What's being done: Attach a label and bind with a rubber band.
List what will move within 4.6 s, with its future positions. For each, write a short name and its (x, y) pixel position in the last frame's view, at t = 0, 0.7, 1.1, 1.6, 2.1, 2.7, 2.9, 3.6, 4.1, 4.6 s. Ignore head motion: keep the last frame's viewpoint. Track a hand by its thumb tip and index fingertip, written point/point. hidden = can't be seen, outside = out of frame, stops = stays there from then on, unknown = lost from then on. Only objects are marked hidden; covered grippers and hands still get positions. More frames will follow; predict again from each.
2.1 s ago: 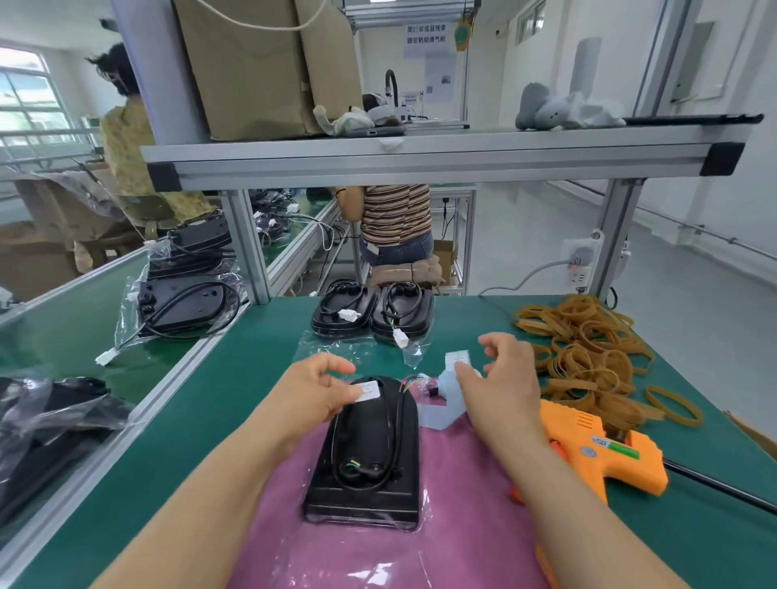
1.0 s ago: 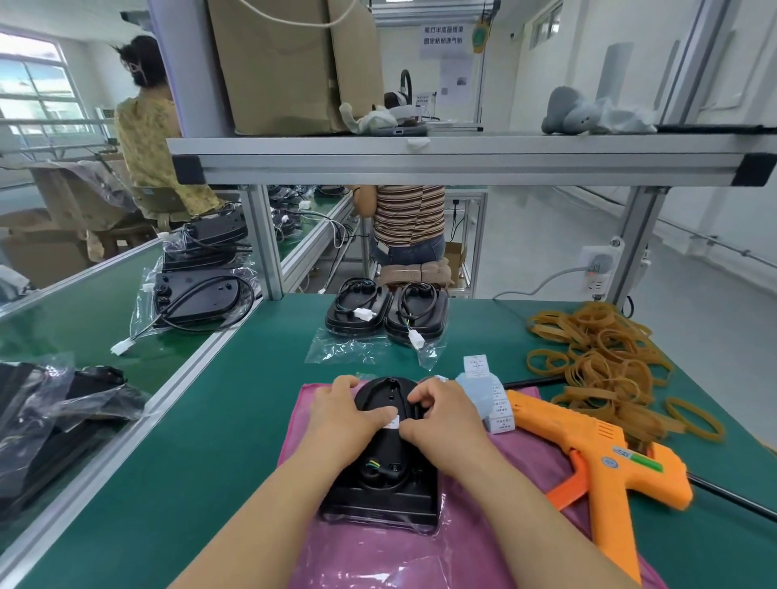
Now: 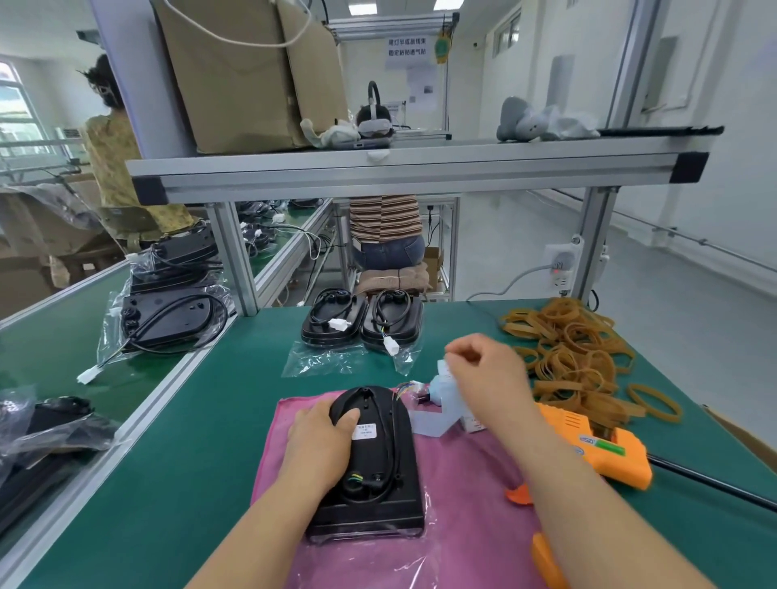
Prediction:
black and red tail light in clear bag: (370, 461) (368, 458) (365, 461) (365, 461) (364, 460) (366, 435) (364, 431) (372, 446) (374, 456) (370, 453)
small white label: (364, 431) (364, 431) (364, 431) (364, 431) (364, 431) (365, 421) (364, 421) (372, 434) (374, 445) (371, 445)
tan rubber band: hidden hidden (379, 350) (320, 400) (306, 421) (277, 380) (276, 380) (343, 368) (374, 375) (376, 374)
left hand: (352, 409)/(353, 399) (349, 407)/(355, 400) (332, 333)/(346, 329) (314, 368)/(313, 387) (309, 407)/(324, 416) (286, 383)/(291, 367) (295, 351)/(326, 384) (373, 396)/(354, 319) (404, 401)/(405, 360) (406, 393)/(396, 336)
right hand: (448, 356)/(442, 353) (506, 358)/(507, 372) (381, 338)/(382, 317) (391, 393)/(405, 412) (377, 402)/(393, 405) (380, 381)/(361, 363) (381, 384)/(365, 345) (355, 428)/(346, 363) (348, 446)/(371, 291) (425, 321)/(381, 319)

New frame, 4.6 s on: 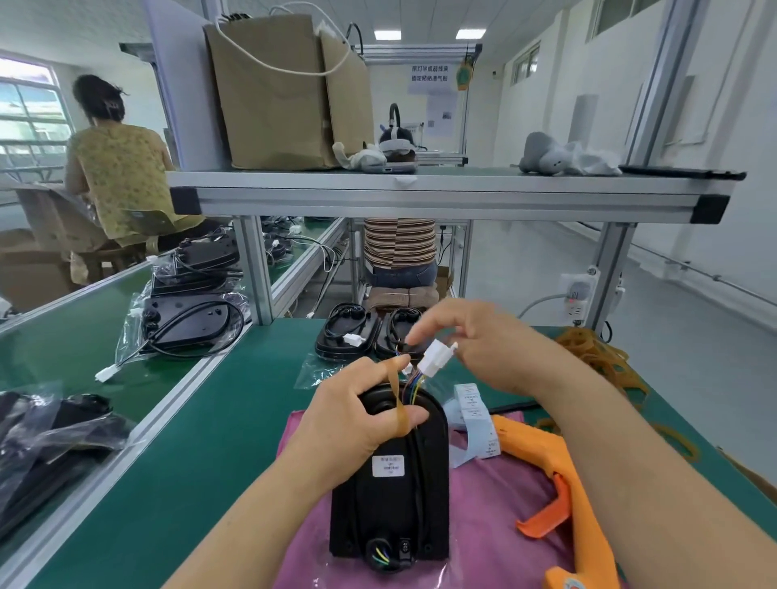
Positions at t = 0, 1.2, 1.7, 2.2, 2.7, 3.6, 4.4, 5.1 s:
black and red tail light in clear bag: (390, 474) (389, 481) (387, 478) (390, 478) (393, 477) (390, 470) (388, 465) (408, 449)
small white label: (388, 465) (387, 471) (386, 470) (387, 471) (389, 468) (388, 462) (387, 456) (405, 410)
tan rubber band: (397, 395) (417, 398) (410, 397) (459, 416) (443, 427) (388, 417) (389, 412) (393, 378)
left hand: (426, 416)/(417, 357) (429, 419)/(428, 392) (430, 418)/(429, 389) (427, 422)/(426, 398) (423, 418)/(425, 393) (331, 357)/(367, 371) (326, 374)/(355, 380) (366, 447)/(378, 384)
right hand: (446, 345)/(404, 340) (405, 341)/(421, 357) (443, 324)/(437, 353) (509, 365)/(500, 387) (498, 431)/(446, 435) (395, 443)/(385, 396) (393, 438)/(381, 387) (407, 383)/(383, 400)

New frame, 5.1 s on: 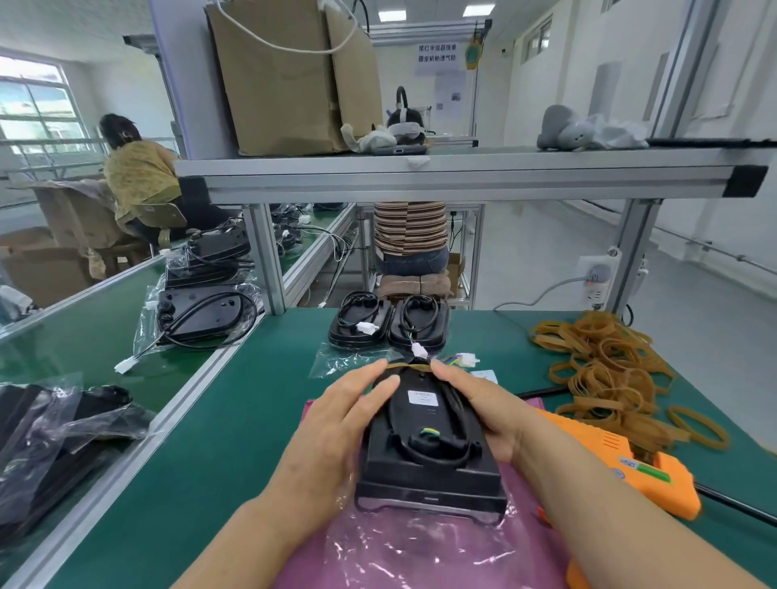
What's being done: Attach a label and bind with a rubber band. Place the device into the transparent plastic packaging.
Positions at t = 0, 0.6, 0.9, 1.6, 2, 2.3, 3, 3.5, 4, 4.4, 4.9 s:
black and red tail light in clear bag: (427, 437) (404, 407) (407, 440) (411, 492) (412, 490) (412, 490) (412, 490) (411, 488) (420, 485) (414, 438) (416, 447)
tan rubber band: (410, 366) (414, 484) (414, 486) (413, 540) (413, 540) (413, 540) (413, 540) (413, 540) (425, 558) (426, 512) (427, 527)
tan rubber band: hidden hidden hidden hidden (576, 384) (578, 375) (417, 380) (323, 426) (313, 423) (331, 368) (372, 386)
left hand: (383, 436)/(394, 372) (390, 391)/(376, 415) (390, 392)/(386, 432) (367, 416)/(350, 482) (338, 396)/(341, 434) (338, 383)/(349, 410) (399, 339)/(426, 370) (327, 412)/(343, 417) (324, 394)/(338, 415) (353, 372)/(369, 345) (398, 418)/(395, 342)
right hand: (424, 371)/(400, 388) (480, 335)/(439, 379) (429, 392)/(425, 396) (530, 376)/(532, 382) (597, 398)/(580, 396) (607, 365)/(586, 369) (421, 367)/(402, 360) (426, 418)/(451, 441) (423, 423)/(426, 417) (414, 387)/(425, 359) (423, 408)/(424, 374)

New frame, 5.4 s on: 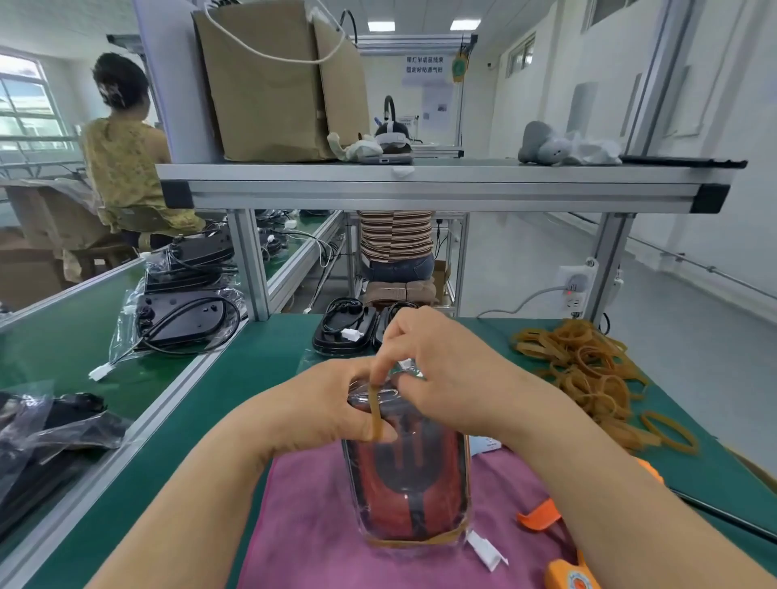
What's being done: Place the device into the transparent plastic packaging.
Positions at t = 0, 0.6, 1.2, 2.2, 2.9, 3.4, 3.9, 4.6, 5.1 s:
black and red tail light in clear bag: (409, 461) (411, 462) (413, 463) (410, 462) (411, 463) (431, 462) (430, 450) (360, 411) (399, 444)
tan rubber band: (418, 539) (418, 544) (421, 543) (418, 540) (419, 540) (426, 547) (420, 530) (423, 474) (376, 393)
tan rubber band: (375, 410) (379, 402) (430, 396) (431, 409) (426, 421) (428, 401) (434, 386) (334, 389) (411, 426)
left hand: (396, 435)/(415, 384) (407, 437)/(411, 380) (393, 434)/(423, 375) (398, 427)/(421, 382) (406, 424)/(415, 375) (376, 418)/(384, 400) (406, 389)/(405, 390) (321, 433)/(334, 412) (385, 465)/(378, 415)
right hand: (393, 368)/(365, 379) (374, 364)/(366, 367) (460, 348)/(496, 377) (453, 410)/(472, 422) (412, 346)/(406, 378) (444, 353)/(422, 384) (448, 349)/(422, 377) (454, 330)/(406, 353) (401, 411)/(394, 423)

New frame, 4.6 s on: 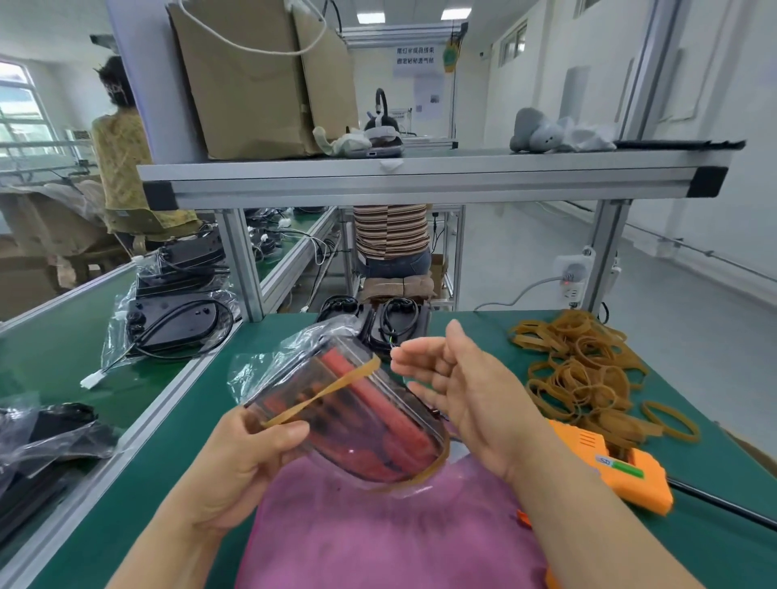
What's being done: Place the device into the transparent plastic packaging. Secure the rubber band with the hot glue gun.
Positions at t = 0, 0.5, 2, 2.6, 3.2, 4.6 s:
black and red tail light in clear bag: (352, 413) (394, 445) (402, 438) (395, 471) (395, 473) hidden
small white label: hidden (379, 414) (396, 402) (388, 438) stops
tan rubber band: (419, 476) (369, 394) (367, 371) (385, 406) stops
tan rubber band: (325, 391) (405, 427) (391, 445) (381, 480) (378, 485) (378, 485)
left hand: (312, 437)/(325, 415) (379, 469)/(370, 417) (354, 467)/(359, 481) (334, 505)/(341, 510) (348, 433)/(357, 424) unknown
right hand: (447, 326)/(398, 352) (396, 410)/(389, 424) (403, 412)/(383, 393) (404, 422)/(410, 403) (561, 471)/(601, 476) unknown

